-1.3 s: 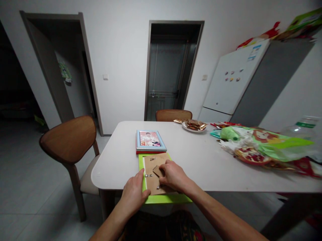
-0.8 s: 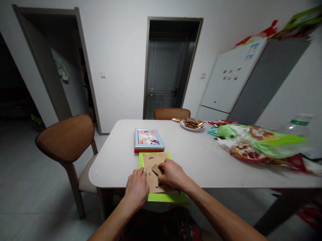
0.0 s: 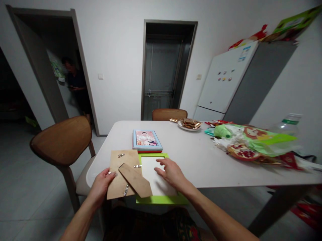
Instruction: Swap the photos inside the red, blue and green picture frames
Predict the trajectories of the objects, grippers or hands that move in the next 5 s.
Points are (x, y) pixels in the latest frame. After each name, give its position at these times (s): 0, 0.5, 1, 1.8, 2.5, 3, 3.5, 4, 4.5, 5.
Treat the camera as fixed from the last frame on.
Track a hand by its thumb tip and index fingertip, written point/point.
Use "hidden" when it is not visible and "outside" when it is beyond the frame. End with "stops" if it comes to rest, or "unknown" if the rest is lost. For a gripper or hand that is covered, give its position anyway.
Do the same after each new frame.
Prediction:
green picture frame: (158, 178) (163, 178) (162, 177) (167, 178) (161, 177) (160, 180) (162, 178) (162, 178) (160, 177) (158, 177)
brown backing board with stand: (125, 174) (116, 175) (114, 175) stops
photo of woman in yellow dress: (155, 176) (162, 176) (158, 167) (143, 176) (137, 170) (147, 162) (168, 173) (163, 173) (159, 175) (156, 175)
left hand: (120, 174)/(120, 169) (107, 172)/(103, 164) (173, 190)/(176, 169) (130, 186)/(128, 174) (134, 184)/(141, 173) (141, 170)/(141, 163) (149, 185)/(144, 169) (155, 204)/(153, 182) (156, 204)/(153, 184) (141, 203)/(139, 177)
right hand: (156, 170)/(156, 162) (175, 169)/(175, 160) (171, 163)/(175, 151) (179, 168)/(179, 163) (172, 168)/(170, 160) (164, 166)/(162, 162) (175, 164)/(169, 160) (169, 165)/(164, 159) (166, 165)/(168, 165) (162, 167)/(164, 159)

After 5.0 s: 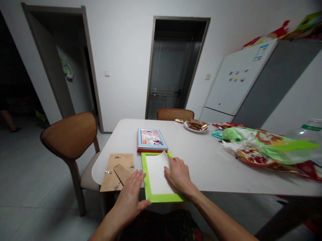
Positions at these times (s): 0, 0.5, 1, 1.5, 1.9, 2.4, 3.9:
brown backing board with stand: (119, 171) (121, 169) (147, 169) (165, 173) (165, 172) (165, 174) (163, 167)
photo of woman in yellow dress: (160, 174) (160, 174) (166, 163) hidden hidden hidden hidden
left hand: (144, 200)/(144, 175) (113, 185)/(117, 174) (140, 187)/(144, 176) (165, 191)/(167, 184) (167, 204)/(163, 186) (162, 203)/(160, 188) (159, 205)/(158, 184)
right hand: (166, 166)/(169, 159) (153, 167)/(154, 159) (160, 185)/(156, 170) (178, 193)/(173, 174) (174, 185)/(169, 175) (173, 171)/(172, 172) (155, 175)/(149, 174)

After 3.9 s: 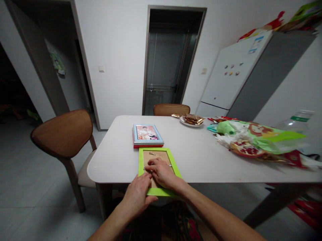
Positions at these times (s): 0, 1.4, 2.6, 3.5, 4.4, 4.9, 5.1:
green picture frame: (160, 171) (161, 171) (194, 154) (194, 156) stops
brown backing board with stand: (157, 163) (160, 169) hidden hidden hidden hidden hidden
light blue picture frame: (147, 134) (147, 134) (147, 134) (147, 140) (157, 171) (156, 173) (155, 172)
brown backing board with stand: hidden hidden hidden hidden (162, 171) (153, 172) (152, 171)
left hand: (155, 200)/(154, 179) (172, 190)/(175, 178) (190, 169)/(187, 161) unknown
right hand: (151, 171)/(145, 171) (177, 156)/(176, 158) (207, 153)/(205, 150) (147, 153)/(146, 149) (172, 168)/(164, 159) (170, 171)/(168, 167) (169, 169)/(165, 161)

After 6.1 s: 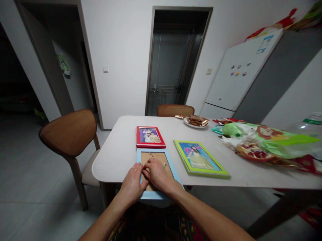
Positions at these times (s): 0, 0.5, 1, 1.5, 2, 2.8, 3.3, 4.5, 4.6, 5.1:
brown backing board with stand: (157, 163) (157, 163) (157, 163) (154, 170) (154, 165) (118, 167) (113, 163) stops
pink photo with cream backing paper: hidden hidden hidden hidden hidden (157, 168) (157, 169) (136, 170) (136, 170) (135, 167)
left hand: (145, 180)/(143, 166) (145, 181)/(143, 166) (144, 179)/(142, 165) (143, 178)/(142, 165) (145, 173)/(142, 162) (111, 163)/(110, 158) (142, 181)/(141, 168) (124, 175)/(121, 169) (125, 178)/(122, 170) (134, 189)/(142, 172)
right hand: (142, 170)/(144, 172) (152, 156)/(151, 156) (156, 168)/(150, 161) (157, 178)/(154, 170) (158, 171)/(154, 161) (167, 165)/(169, 157) (171, 164)/(170, 155) (174, 163)/(173, 157) (174, 163)/(173, 159) (152, 166)/(147, 156)

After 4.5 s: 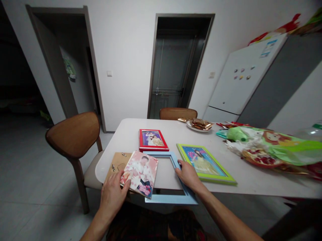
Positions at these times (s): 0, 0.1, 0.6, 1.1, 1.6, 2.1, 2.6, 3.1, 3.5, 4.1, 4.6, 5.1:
brown backing board with stand: (119, 164) (119, 164) (119, 164) (119, 164) (119, 164) (119, 164) (119, 164) (123, 168) (133, 165) (167, 174) (164, 173) (163, 173)
pink photo with cream backing paper: (140, 173) (141, 174) (140, 171) (142, 158) (170, 174) (166, 173) (165, 175) (165, 171) (165, 171) hidden hidden hidden
left hand: (127, 179)/(125, 172) (128, 181)/(126, 174) (137, 193)/(146, 176) (132, 162)/(136, 158) (156, 192)/(152, 175) (161, 207)/(157, 183) (161, 207)/(159, 185) (114, 185)/(114, 171) (130, 183)/(128, 170) (162, 194)/(160, 180) (162, 206)/(158, 189) (160, 206)/(157, 187)
right hand: (178, 167)/(177, 161) (178, 168)/(177, 163) (156, 170)/(151, 160) (156, 162)/(152, 160) (176, 164)/(171, 158) (172, 162)/(170, 159) (169, 165)/(174, 159) (126, 188)/(130, 175) (148, 180)/(142, 166) (183, 190)/(176, 179) (175, 170)/(171, 167) (172, 170)/(168, 167)

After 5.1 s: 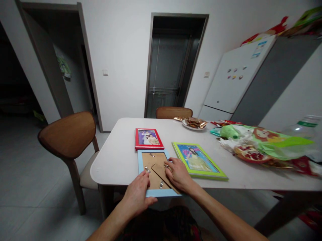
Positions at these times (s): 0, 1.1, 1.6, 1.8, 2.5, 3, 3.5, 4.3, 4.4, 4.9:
light blue picture frame: (157, 173) (158, 173) (158, 174) (159, 175) (159, 175) (173, 153) (200, 155) (197, 158) stops
pink photo with cream backing paper: hidden hidden hidden hidden hidden (177, 146) (201, 154) (197, 157) stops
red frame with purple photo: (148, 138) (148, 138) (148, 138) (148, 138) (148, 138) (148, 138) (148, 138) (149, 138) (149, 139) (156, 154)
left hand: (155, 202)/(152, 184) (153, 204)/(150, 189) (152, 206)/(150, 190) (152, 209)/(150, 193) (164, 205)/(168, 188) (178, 161)/(168, 149) (194, 172)/(192, 161) unknown
right hand: (166, 167)/(163, 165) (164, 190)/(156, 190) (155, 160)/(154, 160) (152, 156)/(154, 158) (169, 155)/(167, 155) (179, 160)/(175, 156) (211, 152)/(209, 151) (150, 150)/(148, 146) (150, 151)/(149, 148) (162, 148)/(162, 140)

